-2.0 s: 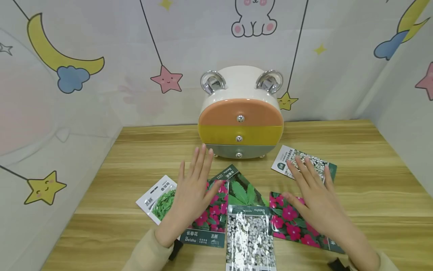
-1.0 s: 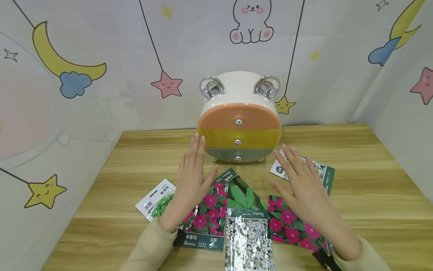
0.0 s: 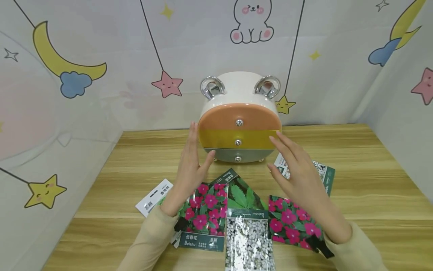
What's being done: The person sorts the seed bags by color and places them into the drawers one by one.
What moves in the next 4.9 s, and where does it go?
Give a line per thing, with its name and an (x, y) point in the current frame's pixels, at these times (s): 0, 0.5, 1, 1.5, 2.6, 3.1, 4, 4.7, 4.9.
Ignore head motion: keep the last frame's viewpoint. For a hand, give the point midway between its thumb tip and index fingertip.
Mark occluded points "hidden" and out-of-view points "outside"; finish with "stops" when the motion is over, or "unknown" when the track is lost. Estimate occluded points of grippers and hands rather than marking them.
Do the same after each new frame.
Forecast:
left hand: (202, 139) (200, 133) (202, 128) (205, 124) stops
right hand: (265, 152) (255, 147) (248, 139) (242, 132) (233, 123) stops

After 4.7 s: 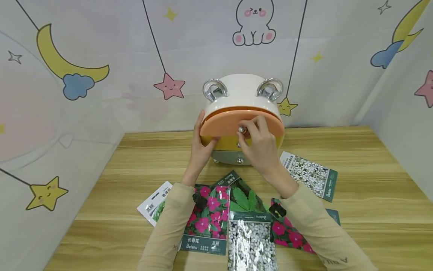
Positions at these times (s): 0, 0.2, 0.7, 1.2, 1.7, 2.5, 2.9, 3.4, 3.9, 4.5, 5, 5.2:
orange drawer with silver knob: (242, 123) (242, 124) (242, 127) (242, 129) (243, 130) (243, 133) (243, 134) stops
left hand: (208, 125) (207, 125) (207, 125) (208, 125) (206, 126) (207, 125) (206, 124) (207, 125) (207, 125) (204, 127) (202, 131) (200, 134)

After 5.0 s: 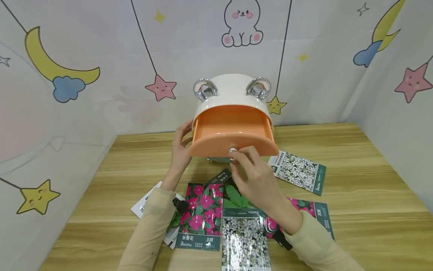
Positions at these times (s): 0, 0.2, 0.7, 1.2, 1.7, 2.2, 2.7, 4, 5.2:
left hand: (194, 130) (192, 134) (187, 149) (188, 167) (202, 195) (209, 217) (210, 227) (208, 232) (208, 232)
right hand: (226, 161) (226, 164) (226, 171) (225, 176) (220, 180) (218, 186) (217, 192) (210, 198) (213, 198)

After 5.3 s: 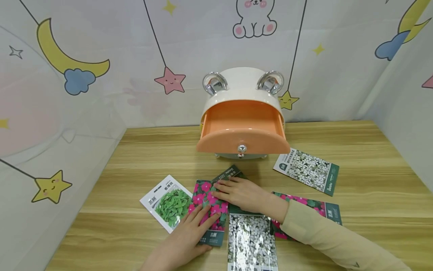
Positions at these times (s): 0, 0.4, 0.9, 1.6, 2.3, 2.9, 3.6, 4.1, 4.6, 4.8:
pink flower seed packet: (207, 212) (206, 211) (205, 206) (217, 202) (232, 200) (244, 200) (252, 195) (256, 189) (252, 176) (251, 170)
left hand: (214, 227) (212, 227) (205, 220) (210, 216) (224, 214) (227, 214) (233, 205) (225, 201) (217, 190) (213, 184)
right hand: (220, 195) (219, 193) (220, 188) (235, 187) (257, 194) (269, 192) (287, 189) (299, 188) (304, 178) (302, 171)

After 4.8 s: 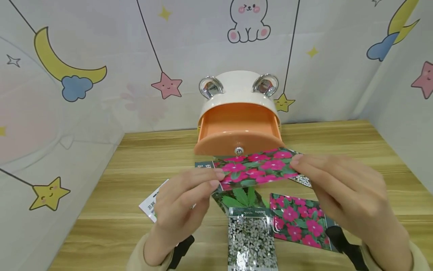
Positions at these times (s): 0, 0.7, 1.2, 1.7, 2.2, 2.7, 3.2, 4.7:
pink flower seed packet: (247, 170) (241, 144) (238, 135) (238, 129) (238, 125) (238, 124) (238, 122) (240, 121)
left hand: (210, 185) (203, 159) (202, 147) (205, 141) (204, 132) (204, 129) (207, 128) (205, 125)
right hand: (297, 171) (289, 147) (277, 135) (269, 130) (264, 127) stops

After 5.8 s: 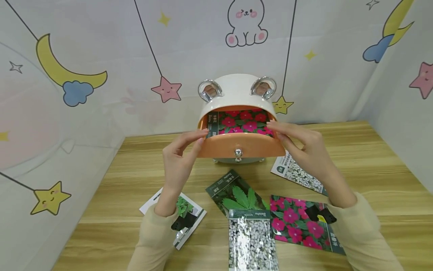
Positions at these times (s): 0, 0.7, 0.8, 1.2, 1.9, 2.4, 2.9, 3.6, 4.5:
left hand: (201, 137) (209, 148) (211, 150) (232, 171) (269, 205) (284, 218) (288, 228) (285, 233) (283, 229)
right hand: (269, 133) (273, 142) (274, 145) (281, 159) (293, 196) (302, 212) (302, 220) (300, 230) (302, 230)

